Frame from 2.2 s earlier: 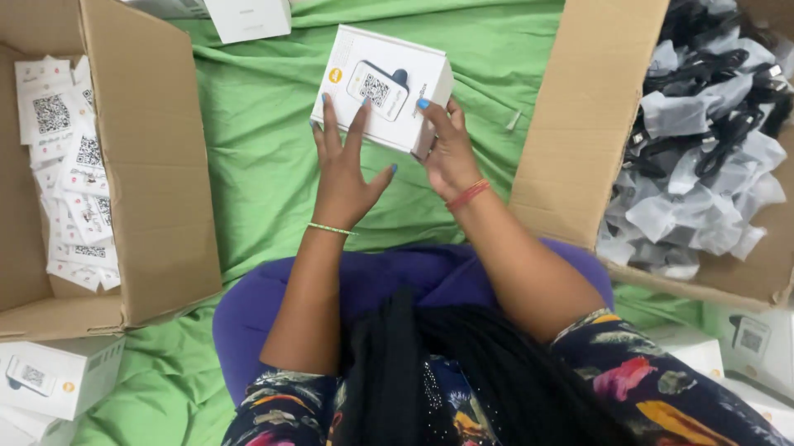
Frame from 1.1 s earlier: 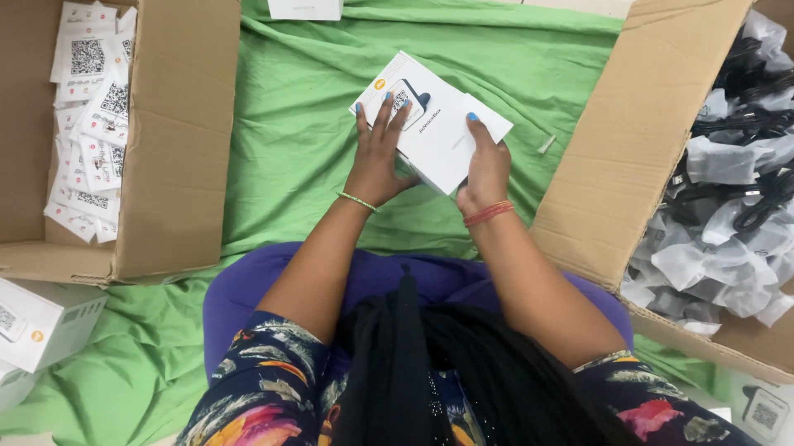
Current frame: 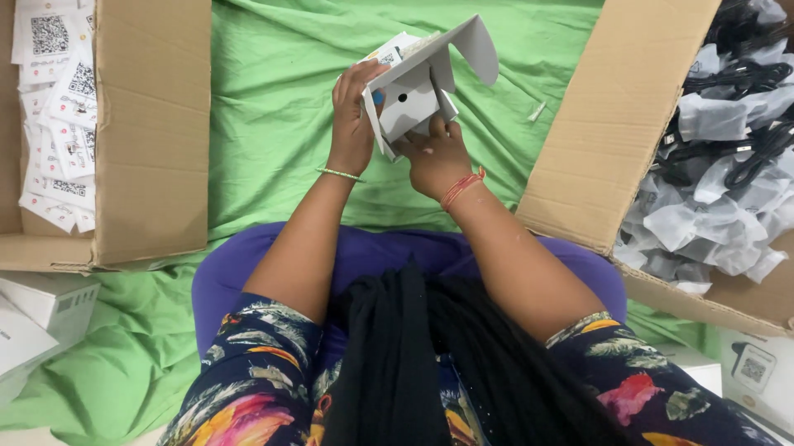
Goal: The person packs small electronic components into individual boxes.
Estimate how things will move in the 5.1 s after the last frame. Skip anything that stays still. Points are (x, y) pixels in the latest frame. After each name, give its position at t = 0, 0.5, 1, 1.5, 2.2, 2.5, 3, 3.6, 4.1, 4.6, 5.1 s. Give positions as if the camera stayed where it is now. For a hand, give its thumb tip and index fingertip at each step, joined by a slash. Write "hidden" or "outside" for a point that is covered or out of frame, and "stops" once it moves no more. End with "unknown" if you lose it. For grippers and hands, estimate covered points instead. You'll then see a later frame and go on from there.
white JioVoiceBox carton: (412, 89) (419, 87) (413, 89) (426, 111) (423, 111) (424, 113) (427, 113) (449, 128) (449, 128) (449, 128) (400, 122)
black cable in translucent wrapper: hidden hidden hidden hidden hidden hidden hidden (466, 136) (696, 86) hidden hidden
left hand: (382, 93)/(383, 67) (409, 124)/(385, 64) (395, 109)/(378, 72) (403, 123)/(397, 87) (406, 122)/(399, 88) (406, 122)/(401, 90) (403, 122)/(399, 88) (361, 157)/(382, 101) (710, 111)/(710, 67) (394, 139)/(377, 97) (387, 176)/(355, 113)
right hand: (421, 158)/(399, 145) (431, 148)/(412, 123) (417, 153)/(410, 125) (402, 140)/(403, 131) (399, 135)/(404, 113) (399, 135)/(401, 115) (401, 129)/(400, 110) (467, 182)/(449, 133) (721, 70)/(695, 69) (516, 38)/(526, 52) (432, 159)/(442, 97)

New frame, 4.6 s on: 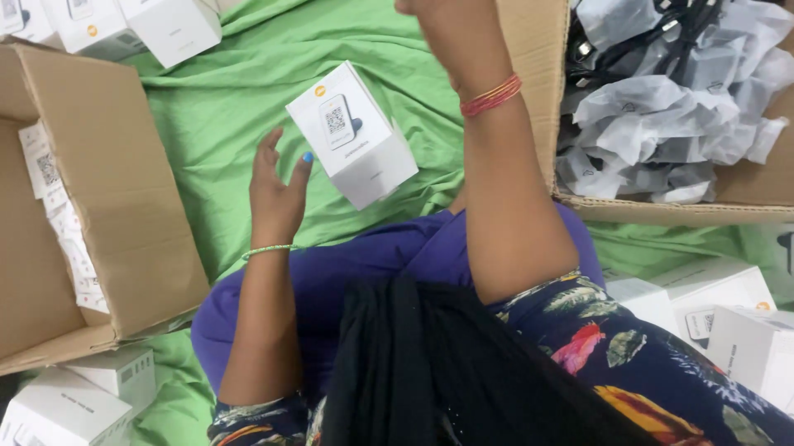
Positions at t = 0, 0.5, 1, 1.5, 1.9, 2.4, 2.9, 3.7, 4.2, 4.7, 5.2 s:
white JioVoiceBox carton: (350, 134) (324, 136) (309, 138) (285, 124) (289, 122) (294, 128) (306, 125) (323, 118) (303, 100) (508, 55) outside
left hand: (312, 158)/(282, 127) (345, 185)/(288, 143) (279, 129)/(280, 114) (266, 137)/(259, 115) (268, 135)/(264, 115) (258, 132)/(268, 123) (303, 147)/(275, 122) (318, 141)/(310, 136) (286, 136)/(269, 118) (433, 140)/(385, 92) outside
right hand: (369, 14)/(393, 19) (383, 150)/(364, 88) (336, 104)/(349, 105) (339, 98)/(332, 84) (341, 93)/(351, 88) (331, 112)/(324, 88) (354, 119)/(335, 65) (349, 120)/(369, 94) (334, 103)/(353, 50) (526, 46)/outside outside

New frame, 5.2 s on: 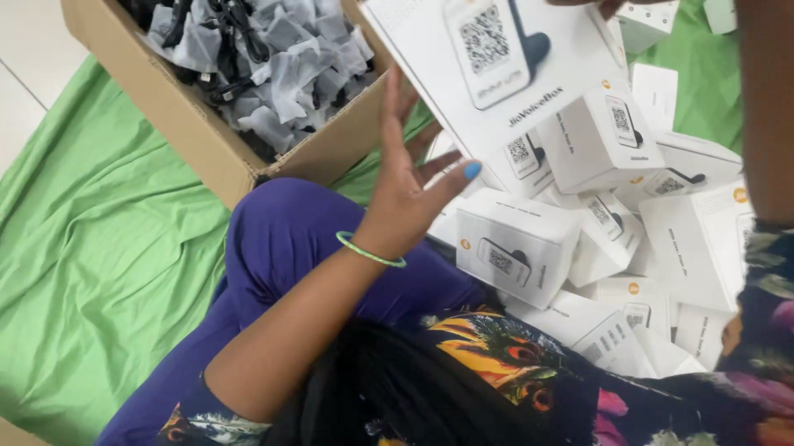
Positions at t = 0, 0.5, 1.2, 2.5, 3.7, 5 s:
white JioVoiceBox carton: (496, 62) (622, 170) (646, 264) hidden hidden hidden
white JioVoiceBox carton: (515, 248) (535, 248) (542, 278) (549, 270) hidden hidden
white JioVoiceBox carton: (521, 159) (521, 159) (521, 159) (543, 189) hidden hidden
left hand: (469, 167)/(383, 65) (553, 255)/(561, 203) (500, 237)/(474, 191) (440, 222)/(450, 163) outside outside
right hand: (618, 15)/(615, 17) (581, 181)/(546, 106) (654, 257)/(617, 210) (475, 175)/(438, 141) outside outside

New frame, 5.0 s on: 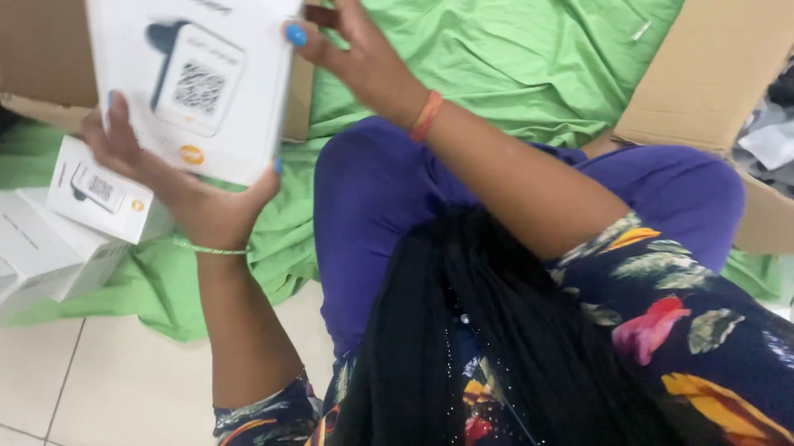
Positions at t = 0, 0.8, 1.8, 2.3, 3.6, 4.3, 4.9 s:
white JioVoiceBox carton: (192, 81) outside outside outside outside outside outside
left hand: (267, 168)/(127, 120) (478, 21)/outside outside outside outside outside outside
right hand: (298, 35)/outside outside outside (505, 6)/outside (524, 14)/outside (480, 4)/outside outside

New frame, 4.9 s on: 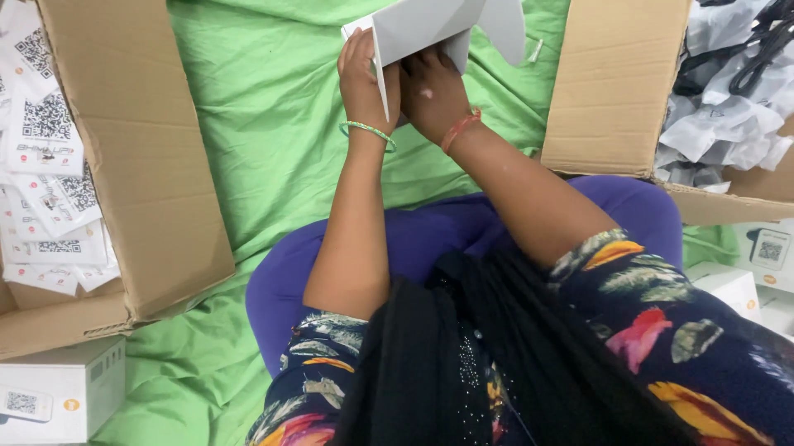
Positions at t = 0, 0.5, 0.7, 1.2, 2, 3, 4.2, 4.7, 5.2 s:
white JioVoiceBox carton: (416, 43) (419, 23) (420, 44) (552, 23) (552, 23) (422, 19) (441, 33) (445, 36) (443, 41)
black cable in translucent wrapper: hidden (525, 66) outside outside hidden hidden hidden hidden hidden
left hand: (388, 63)/(383, 32) (382, 97)/(410, 31) (362, 92)/(409, 55) outside (476, 44)/outside (371, 54)/(334, 29) (387, 31)/(374, 52) (388, 37)/(378, 60) (377, 39)/(371, 43)
right hand: (399, 90)/(396, 65) (523, 88)/(502, 51) outside outside outside (452, 54)/outside outside/(466, 8) (481, 19)/(479, 21) (472, 24)/(471, 6)

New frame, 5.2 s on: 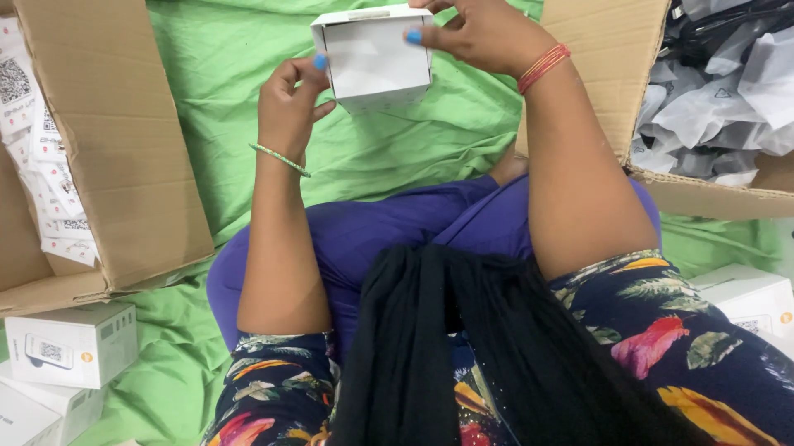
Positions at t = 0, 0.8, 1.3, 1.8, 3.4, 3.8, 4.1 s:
white JioVoiceBox carton: (376, 57) (371, 61) (370, 65) (373, 60) outside outside outside
left hand: (315, 58)/(321, 59) (345, 93)/(321, 34) (359, 78)/(313, 36) (343, 66)/(290, 49) outside outside outside
right hand: (413, 34)/(419, 12) (409, 70)/(393, 29) (382, 70)/(391, 1) (398, 48)/outside outside outside outside

